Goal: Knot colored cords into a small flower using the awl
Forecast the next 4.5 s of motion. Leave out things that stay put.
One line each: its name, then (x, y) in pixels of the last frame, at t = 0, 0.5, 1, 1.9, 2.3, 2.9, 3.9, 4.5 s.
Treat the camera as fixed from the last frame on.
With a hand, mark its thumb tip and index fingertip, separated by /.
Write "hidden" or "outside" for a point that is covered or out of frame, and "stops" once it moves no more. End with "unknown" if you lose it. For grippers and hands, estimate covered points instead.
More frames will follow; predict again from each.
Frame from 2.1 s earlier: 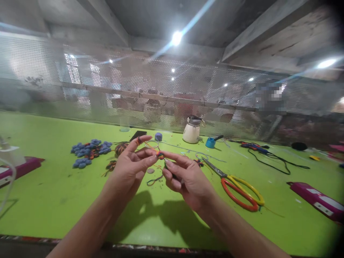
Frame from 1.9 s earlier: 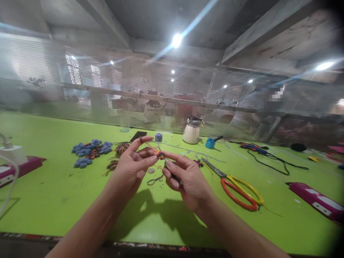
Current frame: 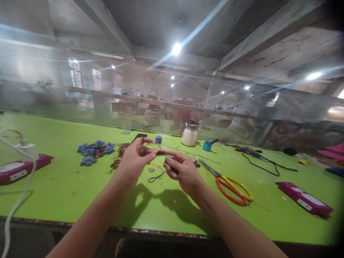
orange and navy cord flower: (160, 153) (160, 154) (157, 154) (157, 157) (158, 160) (157, 169) (154, 172) (152, 174)
left hand: (158, 153)/(153, 142) (163, 157)/(157, 142) (161, 157)/(156, 146) (159, 163)/(157, 155) (158, 162)/(154, 156) (158, 172)/(158, 165) (153, 176)/(151, 157) (152, 173)/(149, 152)
right hand: (166, 158)/(160, 151) (165, 158)/(160, 152) (164, 162)/(158, 155) (164, 167)/(155, 160) (162, 162)/(157, 158) (164, 170)/(154, 168) (167, 172)/(153, 170) (168, 174)/(153, 172)

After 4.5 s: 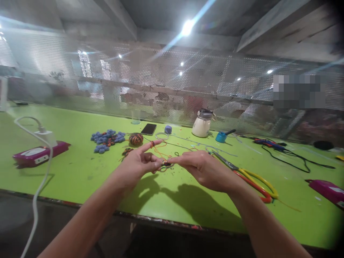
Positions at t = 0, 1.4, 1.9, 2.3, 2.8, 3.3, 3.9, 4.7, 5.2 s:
left hand: (165, 162)/(161, 141) (168, 161)/(167, 147) (169, 161)/(168, 150) (166, 158)/(163, 147) (169, 159)/(163, 147) (161, 160)/(158, 147) (163, 161)/(163, 146) (161, 159)/(158, 147) (160, 156)/(155, 148)
right hand: (182, 164)/(165, 162) (184, 167)/(167, 166) (182, 164)/(166, 160) (180, 160)/(166, 155) (179, 159)/(166, 154) (177, 162)/(163, 158) (182, 166)/(165, 163) (179, 163)/(163, 157) (177, 162)/(162, 155)

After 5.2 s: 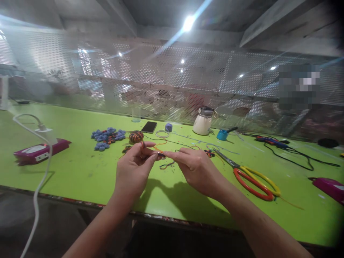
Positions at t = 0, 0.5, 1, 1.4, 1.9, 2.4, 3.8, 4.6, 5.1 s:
awl with dark green handle: hidden hidden hidden (185, 161) (178, 170) hidden (178, 158) (179, 161) (171, 160)
left hand: (159, 154)/(155, 146) (160, 156)/(158, 151) (161, 158)/(161, 153) (161, 156)/(158, 150) (164, 153)/(161, 141) (161, 150)/(155, 133) (163, 159)/(152, 161) (165, 156)/(144, 129) (164, 159)/(146, 136)
right hand: (177, 160)/(162, 153) (181, 162)/(162, 155) (179, 162)/(164, 155) (174, 160)/(162, 155) (168, 155)/(165, 153) (177, 158)/(163, 150) (172, 156)/(164, 148) (171, 159)/(160, 154) (168, 161)/(159, 155)

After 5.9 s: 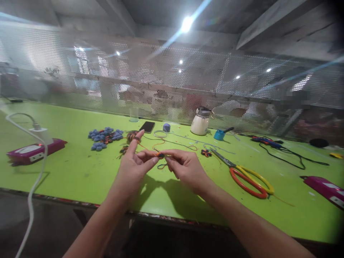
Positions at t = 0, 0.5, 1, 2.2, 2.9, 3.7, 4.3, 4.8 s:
orange and navy cord flower: (160, 156) (161, 154) (158, 155) (157, 161) (159, 162) (158, 156) (153, 158) (151, 158)
awl with dark green handle: (170, 159) (170, 159) (166, 159) (166, 165) (166, 167) (175, 173) (171, 164) (175, 162)
left hand: (161, 157)/(144, 132) (161, 158)/(142, 130) (159, 159)/(146, 135) (161, 164)/(147, 134) (159, 166)/(154, 129) (158, 160)/(153, 132) (152, 161)/(147, 128) (150, 162)/(144, 127)
right hand: (166, 159)/(158, 155) (166, 159)/(158, 155) (162, 158)/(158, 156) (161, 164)/(152, 154) (161, 162)/(156, 159) (165, 158)/(161, 154) (163, 162)/(159, 157) (166, 163)/(162, 160)

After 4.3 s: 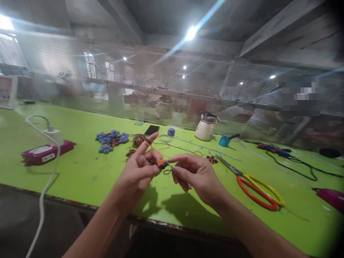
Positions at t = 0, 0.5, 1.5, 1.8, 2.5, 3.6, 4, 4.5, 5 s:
orange and navy cord flower: (162, 164) (161, 164) (163, 162) (166, 160) (165, 162) (169, 163) (169, 166) stops
awl with dark green handle: (180, 171) (184, 169) (181, 173) (185, 178) (186, 179) (188, 178) (188, 176) (186, 174) (181, 172)
left hand: (162, 167)/(156, 134) (161, 168)/(153, 132) (163, 165)/(158, 134) (167, 164)/(159, 136) (163, 167)/(158, 148) (171, 166)/(167, 148) (169, 173)/(167, 152) (169, 167)/(164, 151) (170, 168)/(162, 151)
right hand: (172, 169)/(167, 163) (175, 169)/(171, 166) (175, 168)/(172, 167) (175, 165)/(172, 166) (173, 166)/(165, 155) (175, 167)/(166, 161) stops

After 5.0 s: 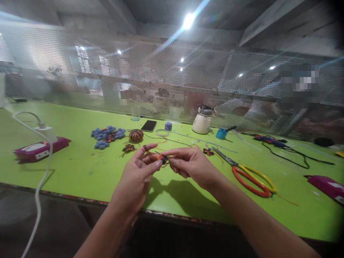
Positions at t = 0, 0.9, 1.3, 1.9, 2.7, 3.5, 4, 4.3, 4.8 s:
awl with dark green handle: (175, 164) (180, 160) (177, 159) (184, 170) (184, 169) (183, 171) stops
left hand: (164, 160)/(156, 145) (154, 153)/(155, 140) (167, 160)/(156, 139) (166, 163)/(158, 141) (166, 162)/(158, 140) (166, 164)/(156, 144) (156, 153)/(158, 146) (163, 159)/(156, 146) (156, 159)/(155, 148)

